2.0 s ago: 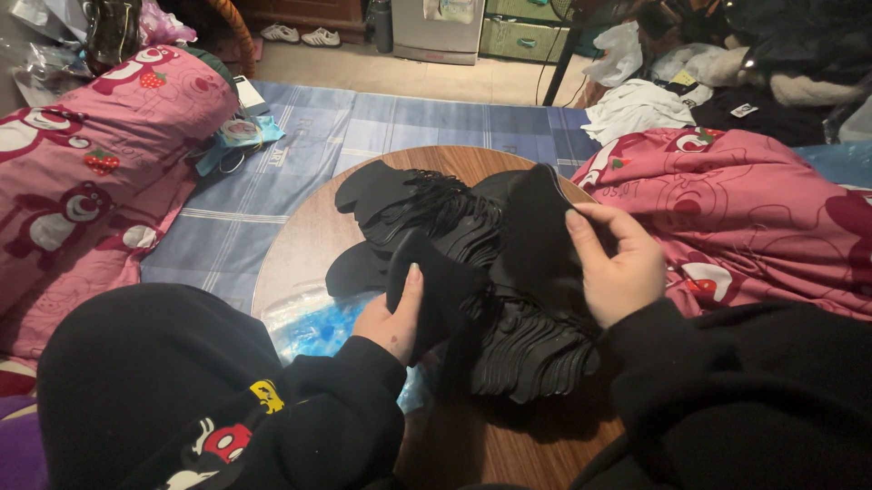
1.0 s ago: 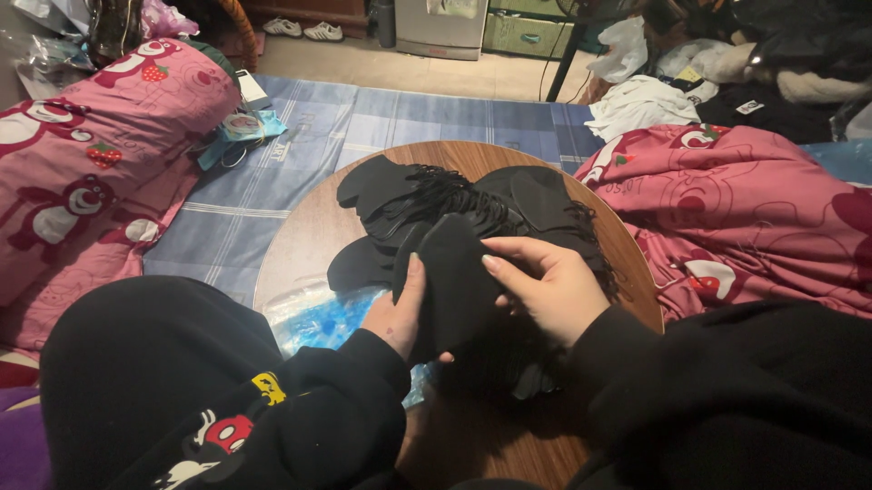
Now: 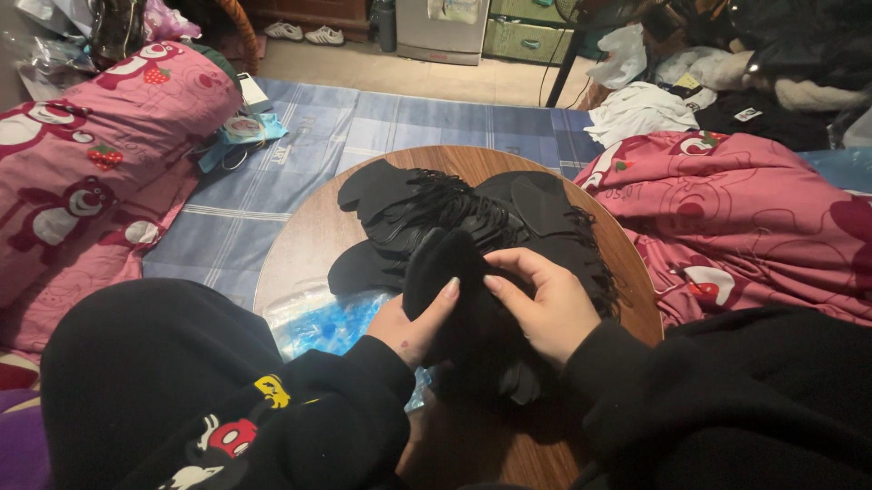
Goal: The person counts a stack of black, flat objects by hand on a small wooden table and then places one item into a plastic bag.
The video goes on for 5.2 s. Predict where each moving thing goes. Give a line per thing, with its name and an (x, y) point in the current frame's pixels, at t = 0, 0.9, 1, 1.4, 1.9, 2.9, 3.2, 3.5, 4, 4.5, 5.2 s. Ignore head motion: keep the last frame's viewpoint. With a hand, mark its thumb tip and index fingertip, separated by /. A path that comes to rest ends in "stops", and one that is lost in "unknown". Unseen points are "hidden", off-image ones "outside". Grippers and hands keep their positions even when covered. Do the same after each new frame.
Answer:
black face mask: hidden (558, 241) (565, 196) (453, 293) (450, 299) hidden hidden hidden hidden hidden hidden
left hand: (479, 284)/(457, 308) (432, 260)/(434, 310) (435, 262)/(439, 307) (394, 231)/(439, 290) (481, 280)/(458, 300) (458, 321)/(451, 294) (453, 327)/(452, 293) (448, 328)/(451, 291) (450, 324)/(452, 291) (452, 324)/(451, 294) (457, 296)/(448, 289)
right hand: (490, 278)/(481, 256) (605, 214)/(608, 217) (621, 191)/(624, 189) (484, 267)/(481, 258) (482, 268)/(480, 259) (442, 281)/(473, 229) (447, 286)/(471, 231) (450, 290)/(471, 234) (452, 293)/(474, 236) (455, 294)/(474, 237) (536, 236)/(554, 214)

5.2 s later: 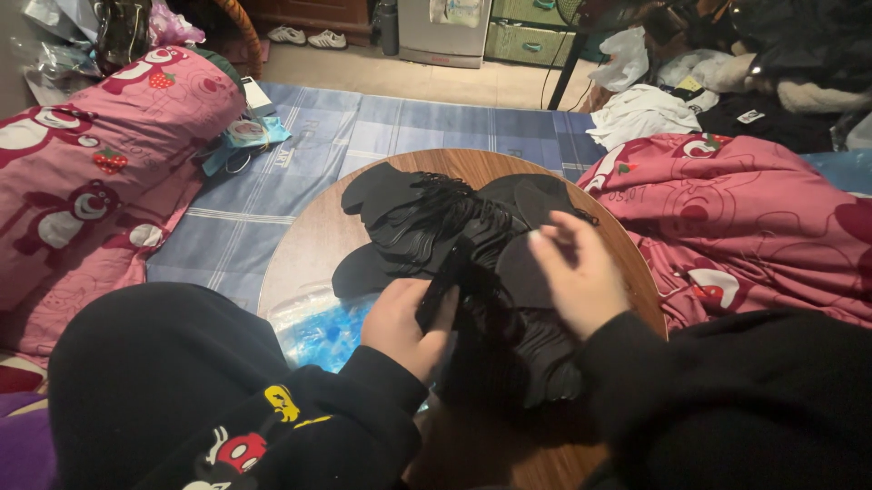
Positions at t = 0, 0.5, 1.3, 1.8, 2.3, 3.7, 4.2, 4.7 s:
stack of black face masks: (450, 286) (459, 296) (463, 295) (463, 295) (463, 296) (432, 301) (451, 298) (454, 299)
black face mask: (531, 269) hidden hidden hidden hidden (496, 240) (459, 291) (457, 295)
left hand: (457, 300)/(447, 292) (451, 320)/(452, 292) (447, 324)/(452, 291) (441, 330)/(450, 292) (442, 329)/(450, 292) (454, 265)/(440, 299) (454, 251)/(452, 301) (481, 286)/(465, 313)
right hand: (535, 240)/(553, 217) (455, 272)/(467, 239) (455, 279)/(465, 246) (456, 279)/(465, 247) (456, 280)/(465, 248) (535, 216)/(539, 191) (472, 274)/(474, 245) (470, 279)/(470, 250)

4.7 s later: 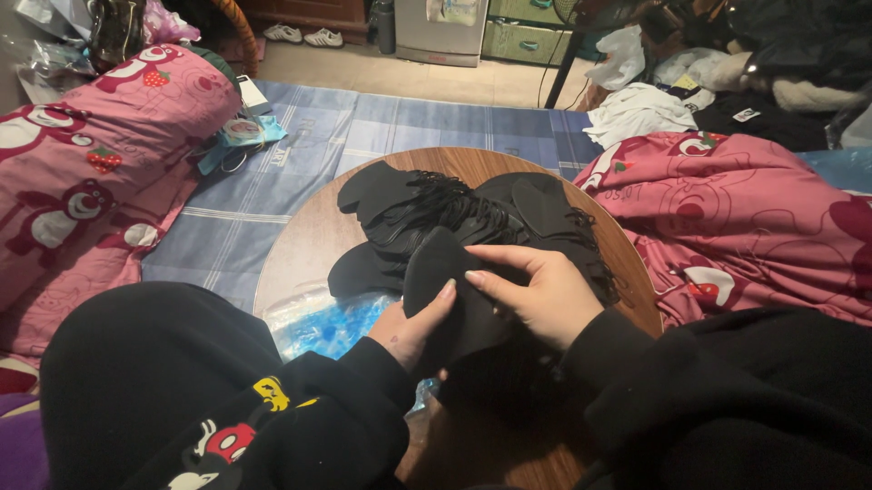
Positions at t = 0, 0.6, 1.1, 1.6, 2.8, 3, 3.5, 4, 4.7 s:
stack of black face masks: (452, 299) (445, 304) (430, 296) (428, 294) (435, 295) (431, 294) (432, 292) (426, 293) (445, 293)
black face mask: hidden hidden (530, 277) (534, 273) (516, 230) (514, 239) (537, 263) (494, 243) (448, 289)
left hand: (479, 286)/(463, 313) (464, 279)/(452, 311) (445, 265)/(431, 299) (443, 263)/(427, 297) (457, 263)/(434, 296) (460, 260)/(436, 296) (444, 263)/(425, 295) (443, 260)/(425, 291) (474, 286)/(455, 303)
right hand: (468, 279)/(468, 250) (471, 294)/(474, 268) (526, 260)/(538, 244) (534, 278)/(578, 245) (536, 203)/(536, 205) (538, 216)/(557, 215) (564, 240)/(582, 241) (526, 231)/(530, 219) (471, 266)/(479, 262)

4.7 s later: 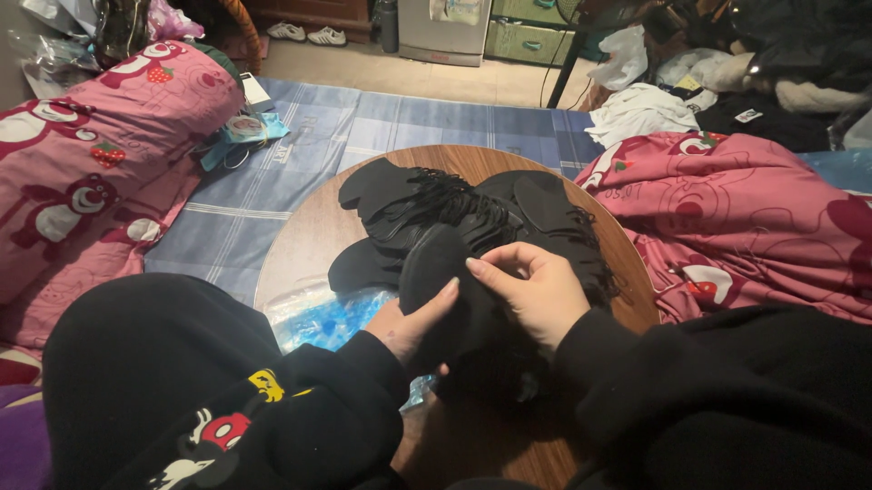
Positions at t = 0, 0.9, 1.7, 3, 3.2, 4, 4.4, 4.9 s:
stack of black face masks: (447, 293) (450, 301) (459, 323) (459, 324) (459, 326) (475, 317) (487, 293) (488, 291)
clear plastic bag: (327, 324) (327, 324) (327, 324) (327, 324) (327, 324) (327, 324) (327, 324) (367, 344)
left hand: (476, 286)/(457, 303) (475, 311)/(450, 323) (468, 294)/(453, 337) (491, 319)/(473, 340) (486, 312)/(468, 337) (467, 307)/(458, 331) (310, 281)/(287, 310) (302, 284)/(289, 290)
right hand: (473, 266)/(482, 262) (462, 273)/(463, 234) (463, 284)/(458, 236) (453, 276)/(444, 250) (460, 278)/(447, 233) (483, 283)/(465, 281) (503, 254)/(489, 262) (504, 254)/(493, 261)

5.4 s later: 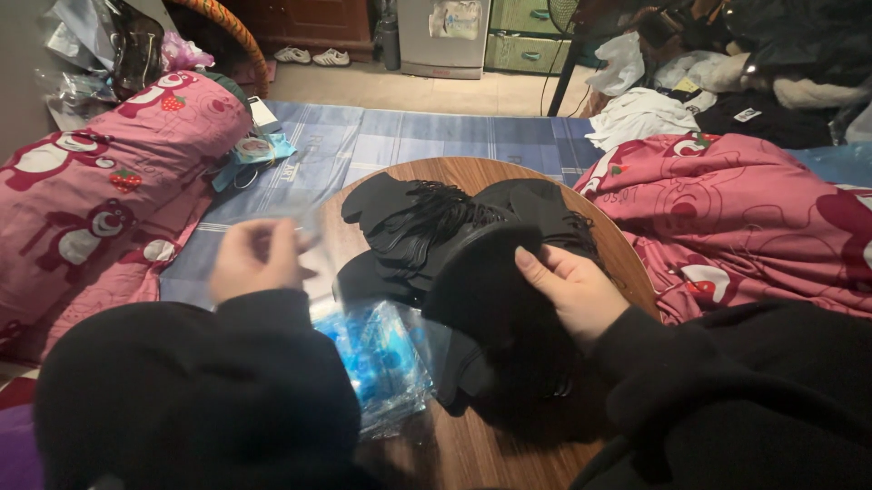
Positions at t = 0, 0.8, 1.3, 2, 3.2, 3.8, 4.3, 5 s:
stack of black face masks: (490, 293) (491, 314) (503, 333) (496, 341) (500, 350) (507, 334) (508, 343) (515, 314)
clear plastic bag: (334, 293) (432, 260) (423, 340) (470, 271) (444, 268) (460, 276) (450, 278) (537, 304)
left hand: (292, 227)/(284, 227) (435, 286)/(441, 272) (440, 288)/(441, 322) (442, 297)/(464, 282) (452, 308)/(474, 272) (484, 332)/(510, 303) (490, 335)/(512, 303) (435, 286)/(436, 259)
right hand: (513, 246)/(501, 258) (498, 263)/(489, 285) (508, 296)/(504, 310) (493, 320)/(469, 290) (488, 294)/(473, 287) (519, 271)/(509, 265) (488, 288)/(477, 268) (542, 284)/(531, 260)

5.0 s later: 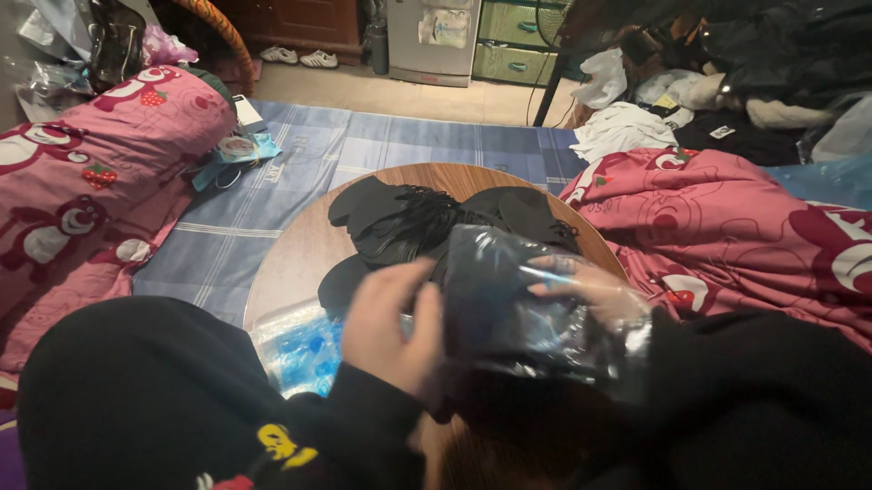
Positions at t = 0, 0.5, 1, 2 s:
stack of black face masks: (504, 320) (491, 331) (378, 275) (436, 282)
clear plastic bag: (531, 310) (528, 328) (385, 257) (431, 268)
left hand: (429, 291)/(430, 264) (476, 309)/(472, 315) (360, 276)/(378, 281) (424, 277)/(399, 279)
right hand: (531, 290)/(520, 266) (511, 305)/(497, 278) (536, 297)/(507, 272) (492, 303)/(496, 266)

